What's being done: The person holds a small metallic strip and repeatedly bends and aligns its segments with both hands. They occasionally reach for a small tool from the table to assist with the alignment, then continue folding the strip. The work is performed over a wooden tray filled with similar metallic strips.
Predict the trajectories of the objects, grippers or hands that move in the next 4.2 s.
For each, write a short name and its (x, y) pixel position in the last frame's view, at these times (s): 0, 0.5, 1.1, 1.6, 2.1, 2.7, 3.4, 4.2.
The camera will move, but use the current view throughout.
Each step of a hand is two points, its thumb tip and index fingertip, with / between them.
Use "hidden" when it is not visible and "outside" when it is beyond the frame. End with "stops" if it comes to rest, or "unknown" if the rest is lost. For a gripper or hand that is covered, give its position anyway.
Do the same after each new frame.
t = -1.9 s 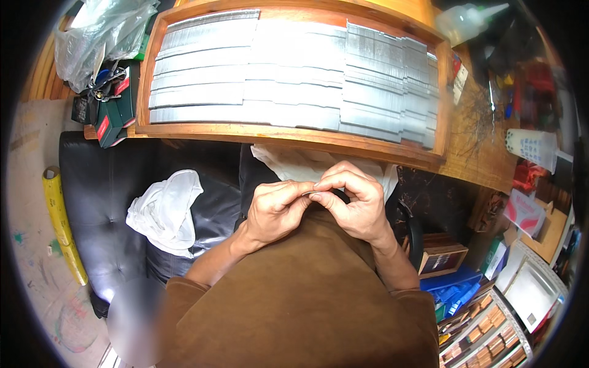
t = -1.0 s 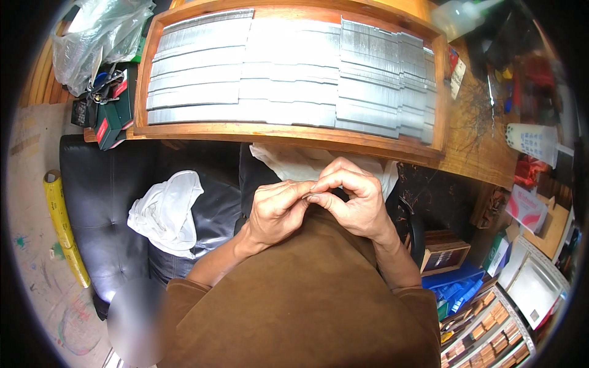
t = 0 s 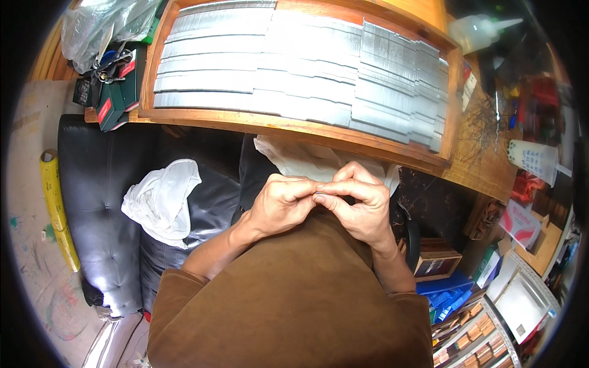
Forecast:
segmented gray metal strip: (315, 192) (318, 193) (320, 193) (320, 194) (320, 193) (485, 182) (344, 206) (333, 187)
left hand: (321, 196)/(329, 189) (321, 196)/(333, 188) (326, 199)/(333, 185) (327, 199)/(335, 186) (327, 199)/(334, 185) (337, 198)/(345, 183) (355, 202)/(358, 198) (346, 177)/(345, 173)
right hand: (317, 199)/(320, 187) (319, 198)/(324, 189) (322, 198)/(327, 191) (321, 197)/(325, 189) (322, 195)/(328, 188) (519, 174)/(516, 169) (348, 189)/(355, 175) (315, 233)/(314, 225)

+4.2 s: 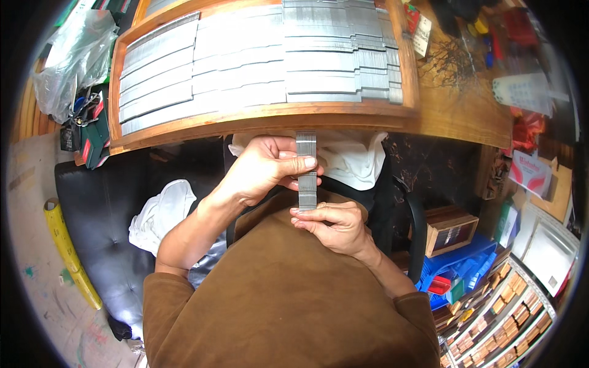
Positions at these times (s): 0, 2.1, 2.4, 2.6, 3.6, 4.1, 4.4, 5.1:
segmented gray metal strip: (306, 172) (241, 186) (241, 187) (244, 187) (249, 185) (251, 185) (256, 184) (332, 174)
left hand: (314, 158)/(317, 155) (248, 188)/(252, 180) (249, 185)/(254, 180) (251, 186)/(258, 180) (254, 186)/(261, 176) (256, 185)/(264, 175) (263, 185)/(268, 172) (275, 180)/(276, 162)
right hand: (301, 223)/(297, 215) (243, 190)/(234, 179) (243, 189)/(236, 179) (245, 190)/(240, 182) (249, 188)/(246, 179) (252, 186)/(249, 179) (258, 184)/(255, 178) (364, 159)/(366, 153)

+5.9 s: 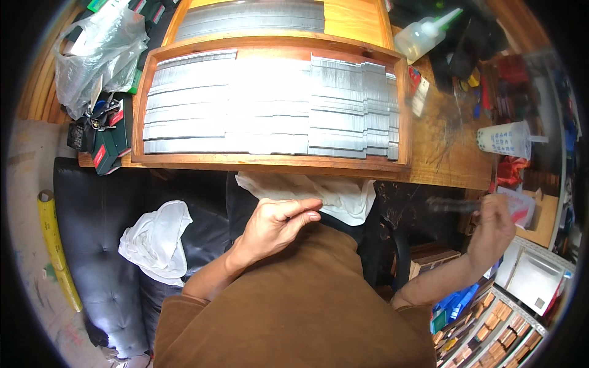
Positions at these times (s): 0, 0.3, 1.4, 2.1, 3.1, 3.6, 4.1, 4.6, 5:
segmented gray metal strip: (455, 204) (313, 216) (260, 196) (297, 207) (299, 204) (310, 211) stops
left hand: (317, 218)/(322, 203) (321, 225)/(328, 215) (266, 199)/(266, 194) (295, 195)/(296, 190) (296, 191)/(298, 184) (314, 201)/(317, 195) (322, 196)/(320, 201) stops
right hand: (477, 200)/(477, 197) (320, 215)/(319, 208) (318, 201)/(319, 199) (333, 242)/(345, 232) (316, 238)/(318, 232) (314, 251)/(316, 244) (305, 253)/(305, 244) (302, 255)/(302, 247) (306, 249)/(311, 245)

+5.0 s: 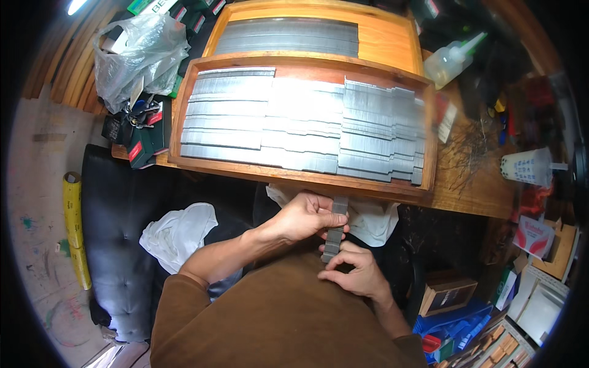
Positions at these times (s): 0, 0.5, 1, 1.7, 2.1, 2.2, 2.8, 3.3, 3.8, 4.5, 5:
segmented gray metal strip: (336, 229) (331, 231) (314, 225) (282, 221) (282, 222) (287, 219) (287, 217) (281, 216) (306, 207) (309, 204) (287, 223)
left hand: (346, 217)/(346, 222) (341, 214)/(342, 219) (319, 228)/(324, 224) (282, 223)/(288, 216) (280, 223)/(288, 214) (286, 220)/(293, 211) (289, 216)/(294, 209) (285, 216)/(289, 209) (306, 218)/(309, 213) (315, 214)/(315, 213) (290, 227)/(296, 223)
right hand: (326, 264)/(331, 260) (336, 205)/(332, 202) (316, 229)/(317, 220) (277, 227)/(276, 213) (273, 241)/(279, 201) (289, 225)/(324, 142) unknown

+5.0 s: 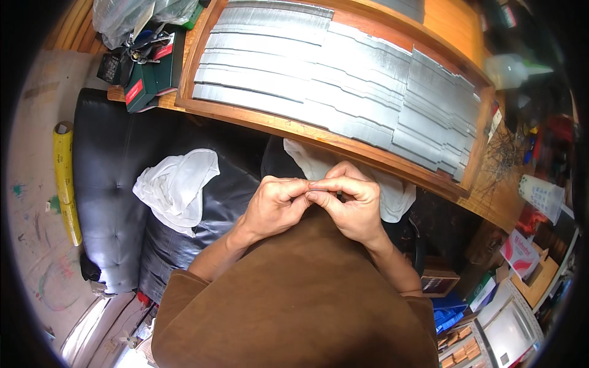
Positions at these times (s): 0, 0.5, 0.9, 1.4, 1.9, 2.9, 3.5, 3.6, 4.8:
segmented gray metal strip: (309, 190) (308, 191) (308, 194) (328, 200) (318, 198) (313, 200) (309, 200) (309, 200) (314, 200)
left hand: (310, 194)/(317, 190) (311, 193)/(321, 187) (312, 196)/(321, 190) (318, 200)/(331, 195) (313, 201)/(324, 198) (317, 203)/(323, 198) (318, 201)/(322, 198) (317, 200)/(322, 196) (322, 204)/(329, 193)
right hand: (310, 195)/(312, 185) (311, 196)/(312, 186) (310, 198)/(313, 189) (357, 243)/(348, 217) (318, 204)/(320, 191) (317, 202)/(314, 194) (313, 204)/(312, 195) (312, 204)/(311, 195) (319, 202)/(317, 194)

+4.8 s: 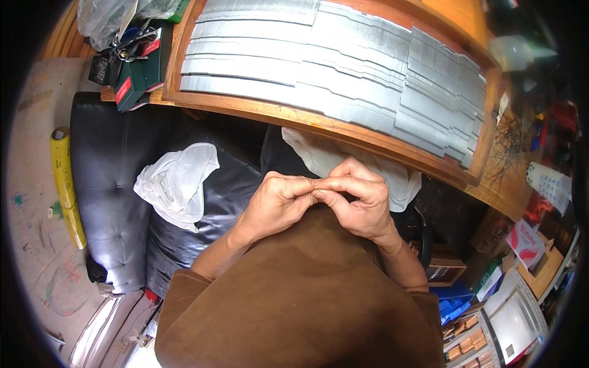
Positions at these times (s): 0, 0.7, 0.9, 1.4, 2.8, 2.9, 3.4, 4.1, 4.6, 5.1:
segmented gray metal strip: (314, 190) (494, 202) (491, 221) (375, 213) (353, 189) (357, 195) (358, 187) (322, 190) stops
left hand: (323, 194)/(330, 183) (323, 187)/(329, 170) (343, 201)/(352, 185) (377, 224)/(390, 209) (360, 176)/(364, 176) (367, 182)/(370, 180) (373, 177)/(368, 177) (327, 193)/(336, 185) stops
right hand: (319, 193)/(317, 185) (528, 210)/(522, 212) (518, 220)/(518, 217) (381, 214)/(383, 208) (350, 246)/(352, 235) (345, 243)/(346, 236) (335, 233)/(338, 226) (323, 196)/(324, 185) stops

